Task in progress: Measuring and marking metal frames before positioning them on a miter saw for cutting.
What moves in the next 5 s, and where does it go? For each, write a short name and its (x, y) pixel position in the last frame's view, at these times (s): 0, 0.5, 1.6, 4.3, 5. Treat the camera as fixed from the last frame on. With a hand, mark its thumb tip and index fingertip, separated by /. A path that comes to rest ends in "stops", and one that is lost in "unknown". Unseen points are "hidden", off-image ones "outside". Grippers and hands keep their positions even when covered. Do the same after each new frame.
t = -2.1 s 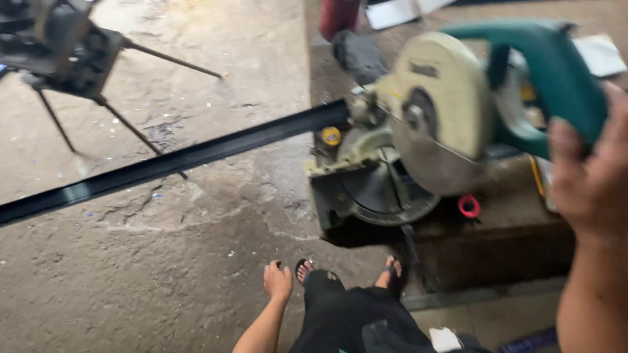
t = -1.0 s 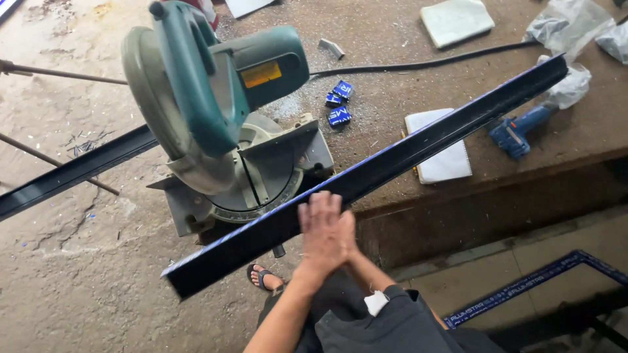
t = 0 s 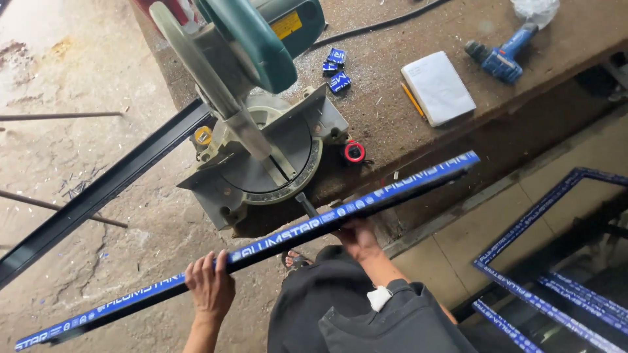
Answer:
black metal frame profile: (257, 252) (196, 227) (195, 206) (230, 189) (188, 255)
red and black tape measure: (354, 152) (354, 152) (351, 252) (395, 132) (382, 144)
left hand: (222, 273)/(223, 253) (208, 233)/(206, 199) (238, 200)/(236, 175) (55, 311)/(81, 303) outside
right hand: (344, 227)/(343, 215) (335, 176)/(342, 169) (352, 232)/(339, 237) (372, 128)/(386, 129) (359, 137)/(373, 132)

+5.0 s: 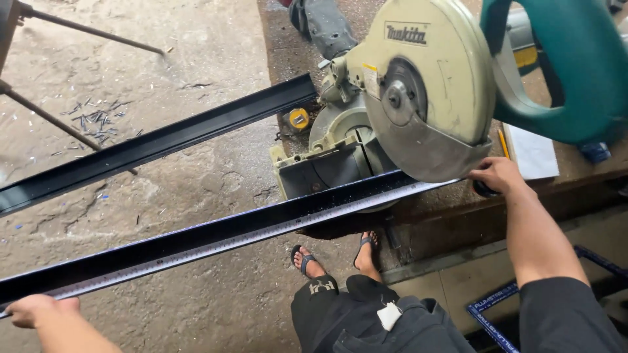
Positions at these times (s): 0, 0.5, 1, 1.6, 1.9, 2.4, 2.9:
black metal frame profile: (231, 232) (228, 228) (239, 222) (251, 240) (252, 238) (247, 222) (258, 216)
red and black tape measure: (485, 185) (472, 186) (473, 176) (511, 144) (510, 140) (508, 136) (503, 140)
left hand: (6, 314)/(15, 310) (105, 260)/(84, 293) (431, 188)/(434, 159) (414, 175)/(419, 165) (411, 173)/(418, 161) (435, 158)/(433, 145) (443, 139)/(431, 147)
right hand: (463, 172)/(474, 170) (457, 170)/(468, 168) (450, 165)/(459, 161) (490, 142)/(481, 138) (487, 139)/(476, 137) (484, 133)/(475, 131) (482, 135)/(474, 132)

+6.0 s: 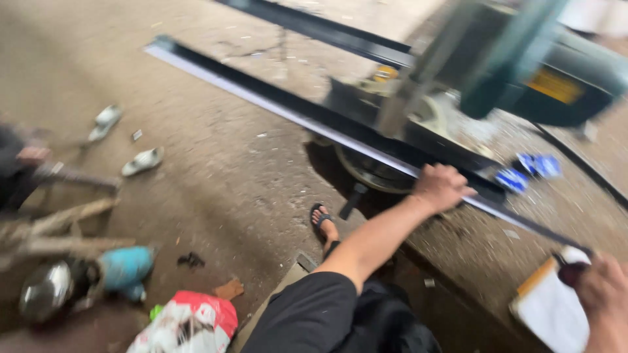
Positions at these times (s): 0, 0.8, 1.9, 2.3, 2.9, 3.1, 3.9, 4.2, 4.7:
red and black tape measure: (575, 271) (559, 273) stops
right hand: (559, 270)/(572, 263) (569, 264)/(579, 259) (430, 231)/(435, 228) (454, 230)/(456, 228) (478, 220)/(479, 214) (475, 220)/(476, 213) stops

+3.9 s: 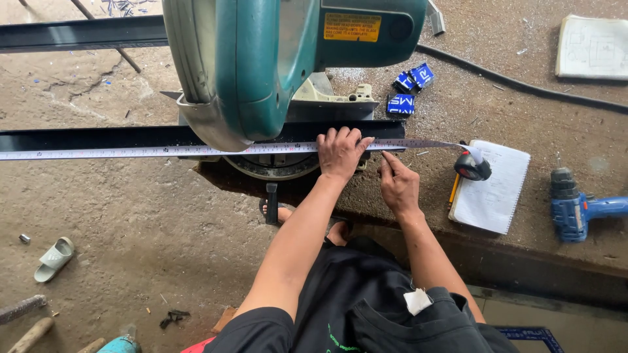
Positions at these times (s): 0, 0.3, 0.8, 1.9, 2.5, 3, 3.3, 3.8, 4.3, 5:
black metal frame profile: (177, 138) (176, 138) (174, 138) (174, 137) (169, 136) (171, 137) (171, 136) (170, 139) (216, 144) (182, 147)
red and black tape measure: (472, 166) (472, 166) (472, 166) (472, 166) (472, 166) (472, 166) (472, 166) (472, 166) (481, 158) (464, 194)
left hand: (372, 141)/(355, 142) (372, 141)/(355, 142) (372, 141)/(355, 142) (371, 141)/(354, 144) (371, 141)/(354, 143) (371, 141)/(355, 143) (371, 140)/(355, 143) (373, 142)/(357, 142) (354, 151)/(351, 143) (347, 195)/(346, 149)
right hand: (383, 161)/(380, 153) (382, 160)/(379, 152) (383, 159)/(379, 153) (393, 163)/(388, 154) (386, 161)/(381, 153) (385, 161)/(379, 154) (385, 158)/(380, 154) (398, 194)/(396, 175) (449, 161)/(490, 140) (448, 204)/(469, 181)

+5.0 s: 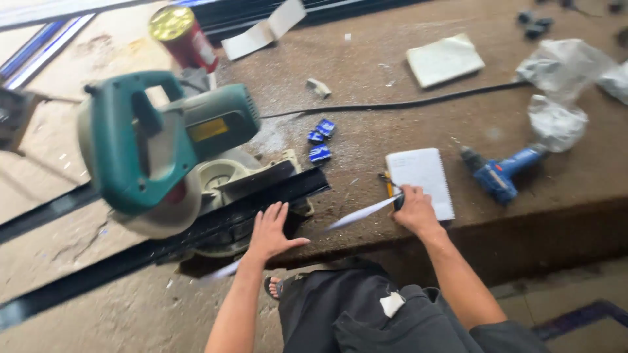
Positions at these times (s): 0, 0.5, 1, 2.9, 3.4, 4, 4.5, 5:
black metal frame profile: (147, 251) (136, 253) (84, 270) (59, 268) (60, 264) (52, 262) (45, 267) (57, 261)
red and black tape measure: (402, 200) (403, 274) (360, 309) (405, 284) (373, 205) (258, 256) (258, 256) hidden
teal and beige miter saw: (162, 152) (162, 152) (162, 152) (162, 152) (162, 152) (150, 160) (143, 206) (139, 214)
left hand: (300, 239)/(286, 203) (273, 218)/(274, 206) (215, 232)/(226, 220) (197, 231)/(194, 218) (189, 237)/(190, 217) (193, 233)/(198, 214) (188, 234)/(194, 216) (198, 230)/(200, 212)
right hand: (393, 214)/(401, 188) (395, 284)/(402, 264) (326, 320)/(348, 310) (366, 281)/(375, 290) (344, 214)/(367, 210) (119, 120)/(161, 113) (131, 225)/(154, 189) (120, 228)/(160, 224)

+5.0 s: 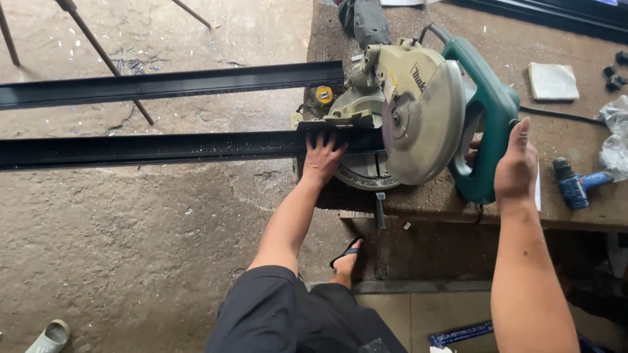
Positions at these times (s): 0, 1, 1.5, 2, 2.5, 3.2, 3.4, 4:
black metal frame profile: (177, 148) (200, 149) (179, 150) stops
right hand: (529, 119)/(480, 132) (533, 125)/(480, 144) (521, 128)/(480, 146) (510, 140)/(469, 156) (505, 147)/(467, 162) (501, 147)/(465, 159) stops

